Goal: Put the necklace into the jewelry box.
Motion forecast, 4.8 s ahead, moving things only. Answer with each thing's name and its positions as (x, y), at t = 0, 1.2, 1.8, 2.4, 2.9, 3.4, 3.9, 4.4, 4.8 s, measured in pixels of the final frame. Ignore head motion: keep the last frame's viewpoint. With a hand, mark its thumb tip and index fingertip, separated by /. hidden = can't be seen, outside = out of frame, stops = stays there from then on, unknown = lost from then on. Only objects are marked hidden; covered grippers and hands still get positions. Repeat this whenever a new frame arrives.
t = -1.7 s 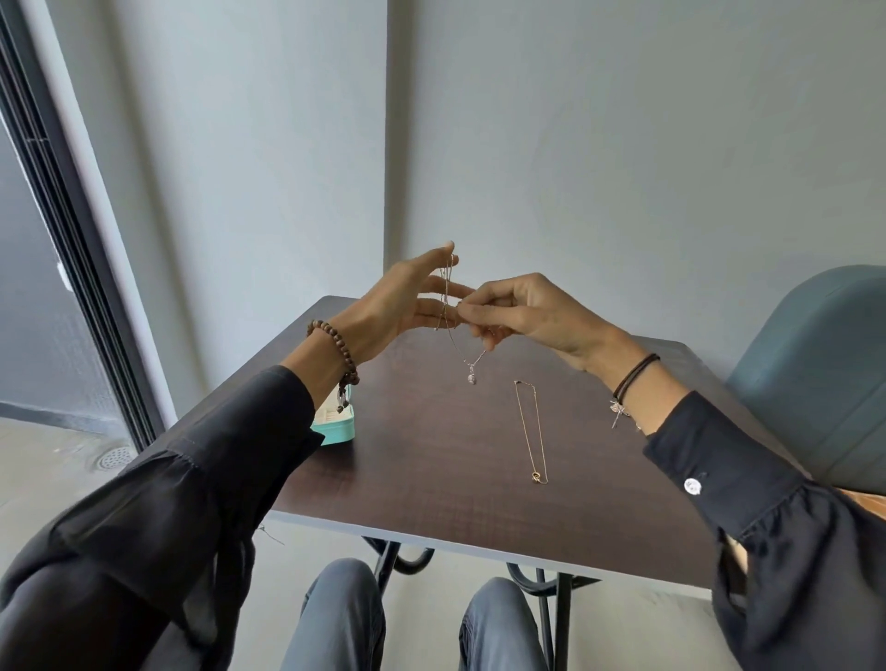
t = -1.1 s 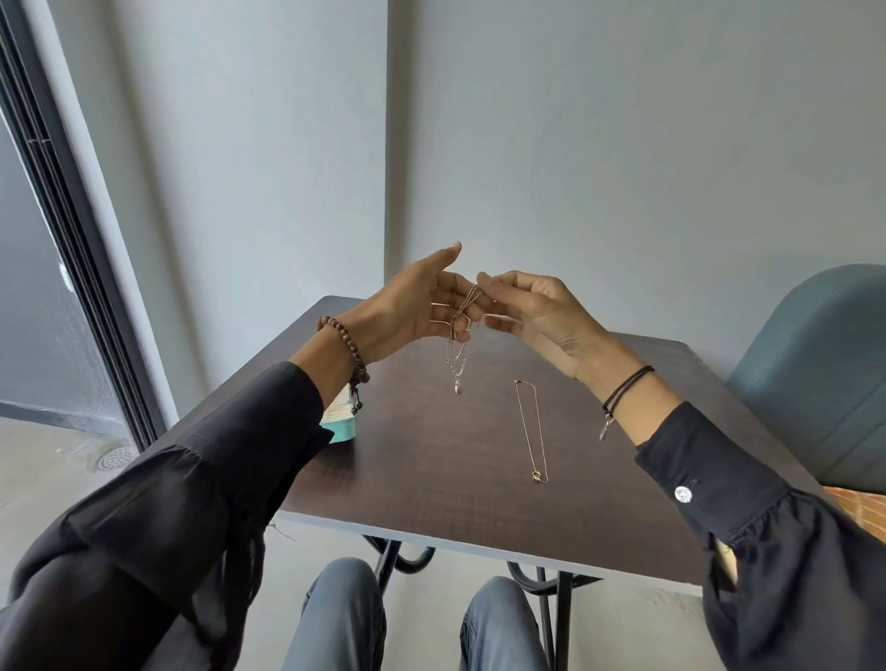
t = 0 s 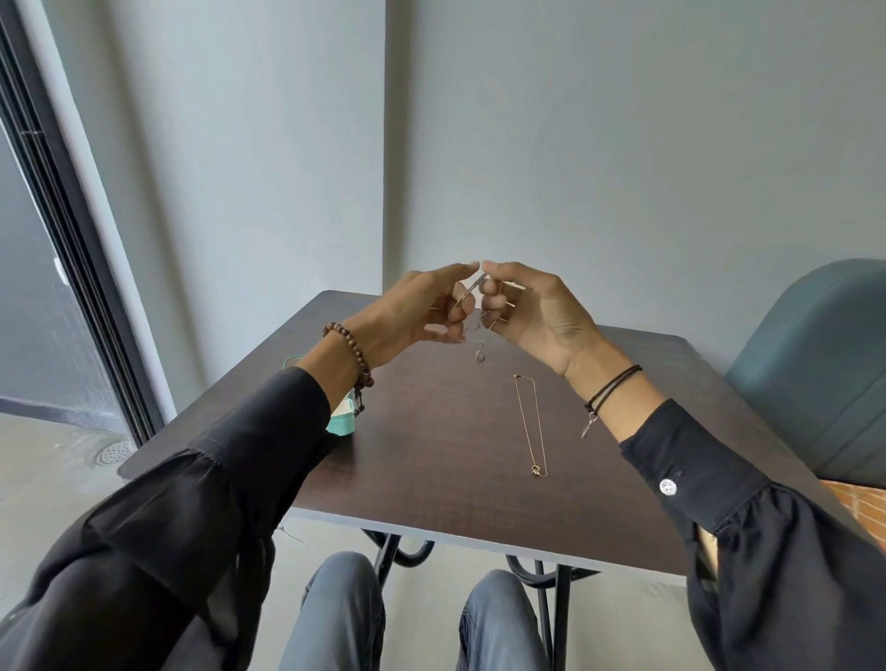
silver pendant necklace: (478, 318) (438, 332) (358, 335) (318, 335) (324, 348) (319, 361) (308, 372) stops
left hand: (481, 269)/(470, 312) (435, 288)/(436, 315) (351, 290)/(362, 320) (282, 337)/(283, 340) (288, 365)/(285, 373) (284, 360)/(294, 367) (279, 363)/(291, 369) stops
right hand: (484, 268)/(488, 272) (449, 293)/(438, 311) (366, 291)/(365, 308) (318, 295)/(323, 313) (320, 312)/(326, 328) (313, 324)/(318, 341) (303, 338)/(308, 352) (305, 354)/(316, 362) (310, 342)/(322, 344)

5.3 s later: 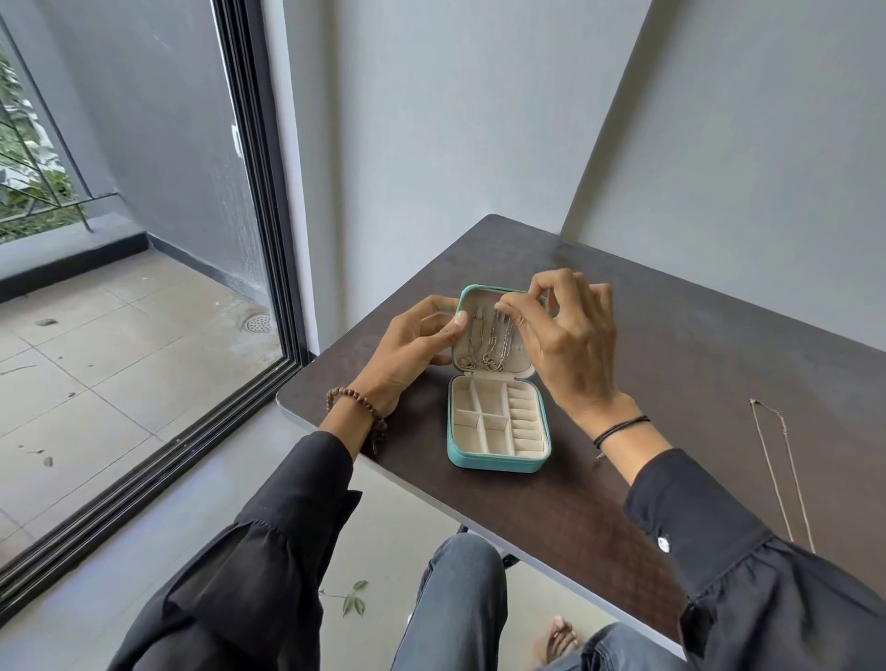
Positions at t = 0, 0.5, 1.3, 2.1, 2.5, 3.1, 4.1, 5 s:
gold pendant necklace: (782, 473) (782, 473) (782, 473) (782, 473) (782, 473) (782, 473) (782, 473) outside
left hand: (466, 314)/(471, 315) (466, 317)/(471, 313) (463, 314)/(469, 312) (462, 311)/(469, 313) (463, 312)/(469, 315) (468, 324)/(462, 306) (745, 385)/(741, 376) (767, 397)/(748, 386)
right hand: (512, 291)/(521, 297) (504, 291)/(519, 296) (532, 309)/(520, 298) (537, 334)/(528, 334) (530, 365)/(530, 374) (548, 380)/(538, 385) (778, 407)/(770, 401) (774, 412)/(779, 416)

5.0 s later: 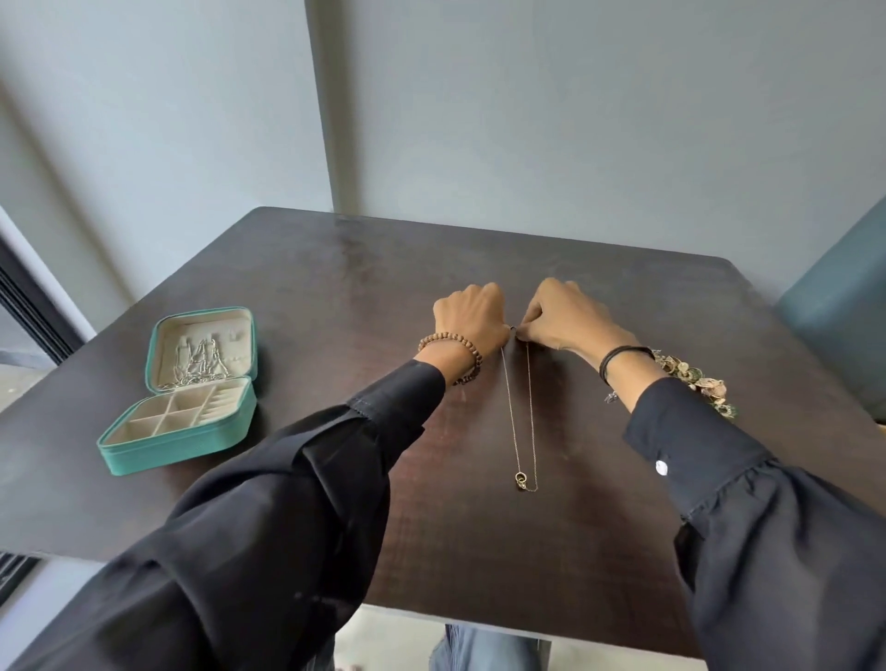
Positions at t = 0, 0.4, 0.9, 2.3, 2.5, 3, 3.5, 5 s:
gold pendant necklace: (521, 412) (522, 416) (501, 430) (372, 282) (344, 302) (350, 349) (420, 368) (425, 311)
left hand: (504, 320)/(492, 315) (497, 325)/(493, 324) (474, 291)/(492, 306) (291, 120)/(325, 99) (287, 136)/(317, 113) (321, 192)/(353, 169) (404, 190)/(462, 253) (394, 176)/(411, 226)
right hand: (519, 331)/(525, 333) (504, 322)/(529, 340) (535, 297)/(530, 286) (504, 386)/(503, 362) (503, 385)/(508, 362) (486, 295)/(489, 270) (447, 240)/(445, 210) (491, 298)/(477, 305)

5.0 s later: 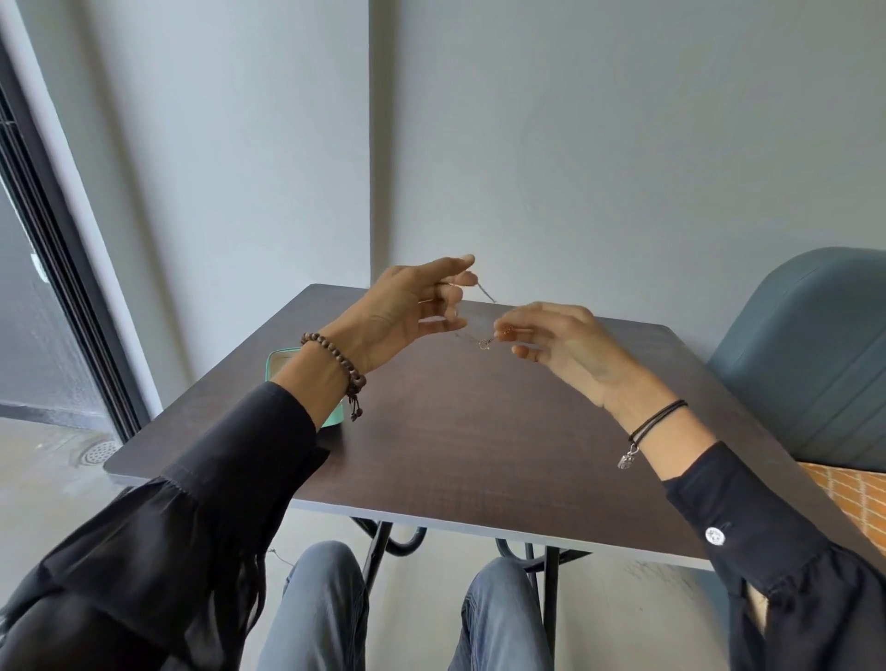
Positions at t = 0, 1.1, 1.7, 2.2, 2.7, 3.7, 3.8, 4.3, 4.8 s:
teal jewelry box: (287, 376) (287, 376) (287, 376) (287, 376) (287, 376) (287, 376) (287, 376) (186, 337) (186, 342)
gold pendant necklace: (482, 318) (477, 337) (486, 332) (464, 327) (443, 334) (322, 334) (313, 331) (315, 348) (322, 358)
left hand: (473, 263)/(476, 283) (485, 281)/(494, 290) (470, 299)/(473, 312) (462, 311)/(452, 339) (426, 305)/(431, 320) (256, 353)/(257, 356) (252, 359)/(252, 359) (273, 346)/(278, 361) (266, 346)/(280, 348)
right hand: (508, 319)/(500, 325) (505, 319)/(495, 313) (490, 298)/(482, 316) (494, 279)/(494, 295) (461, 309)/(455, 325) (314, 287)/(316, 299) (309, 288)/(312, 300) (305, 303)/(306, 313) (311, 313)/(317, 326)

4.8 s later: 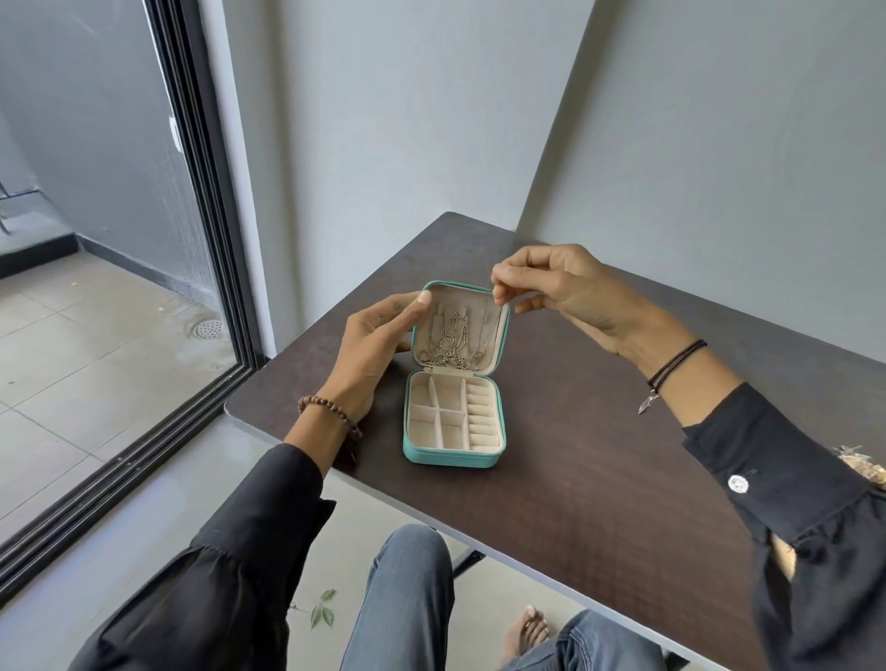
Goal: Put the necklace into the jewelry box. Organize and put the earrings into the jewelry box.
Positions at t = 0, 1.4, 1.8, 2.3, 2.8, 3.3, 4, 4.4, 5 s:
gold pendant necklace: (487, 329) (482, 337) (481, 338) (480, 348) stops
left hand: (425, 299)/(435, 301) (423, 301)/(435, 298) (423, 299)/(436, 296) (425, 300)/(436, 293) (421, 322)/(411, 303) (446, 328)/(448, 309) (662, 387)/(667, 376) (819, 470)/(822, 462) (837, 473)/(846, 470)
right hand: (498, 271)/(495, 288) (496, 295)/(497, 298) (487, 298)/(506, 302) (506, 332)/(510, 333) (483, 380)/(489, 380) (505, 355)/(506, 370) (708, 428)/(705, 438) (873, 497)/(871, 498) outside

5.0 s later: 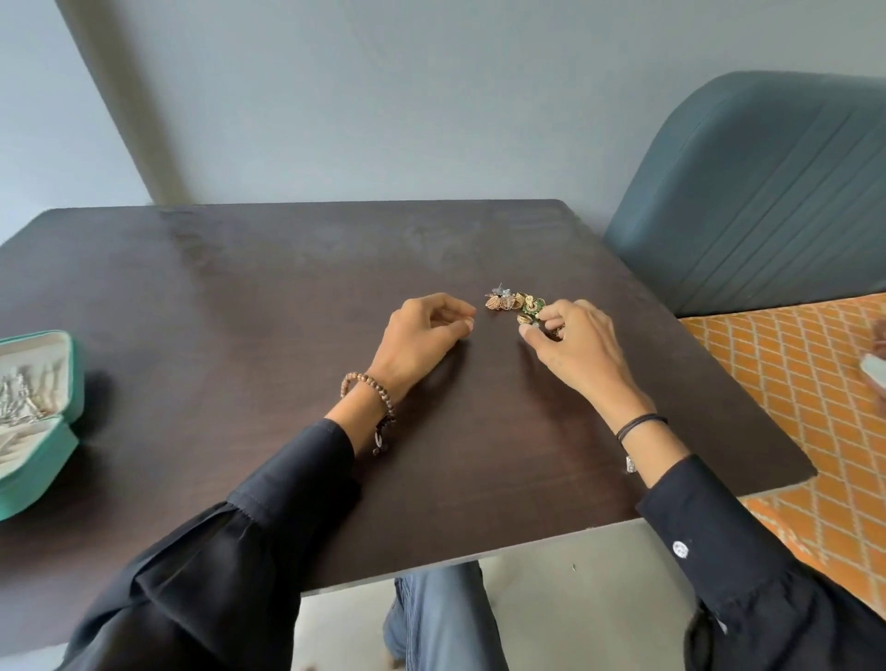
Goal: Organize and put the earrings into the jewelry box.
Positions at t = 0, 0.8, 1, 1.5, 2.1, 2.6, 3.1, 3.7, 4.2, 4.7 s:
silver dangling earring: hidden (444, 326) (437, 320) (431, 307) (428, 302) (415, 289) (424, 294) (415, 294) (355, 299) (284, 332)
silver dangling earring: (500, 292) (500, 292) (500, 292) (500, 292) (494, 290) (468, 268) (437, 291) (424, 294) (376, 294) (299, 328)
left hand: (467, 322)/(474, 316) (452, 306)/(455, 297) (441, 302)/(440, 296) (430, 293)/(431, 289) (427, 287)/(428, 285) (416, 276)/(414, 272) (422, 284)/(421, 274) (415, 280)/(414, 271) (358, 274)/(357, 271) (291, 302)/(292, 305)
right hand: (524, 325)/(535, 323) (462, 298)/(458, 297) (455, 291)/(452, 289) (494, 279)/(497, 286) (496, 279)/(490, 280) (474, 253)/(466, 246) (445, 277)/(433, 272) (430, 280)/(429, 271) (383, 270)/(380, 264) (306, 304)/(305, 302)

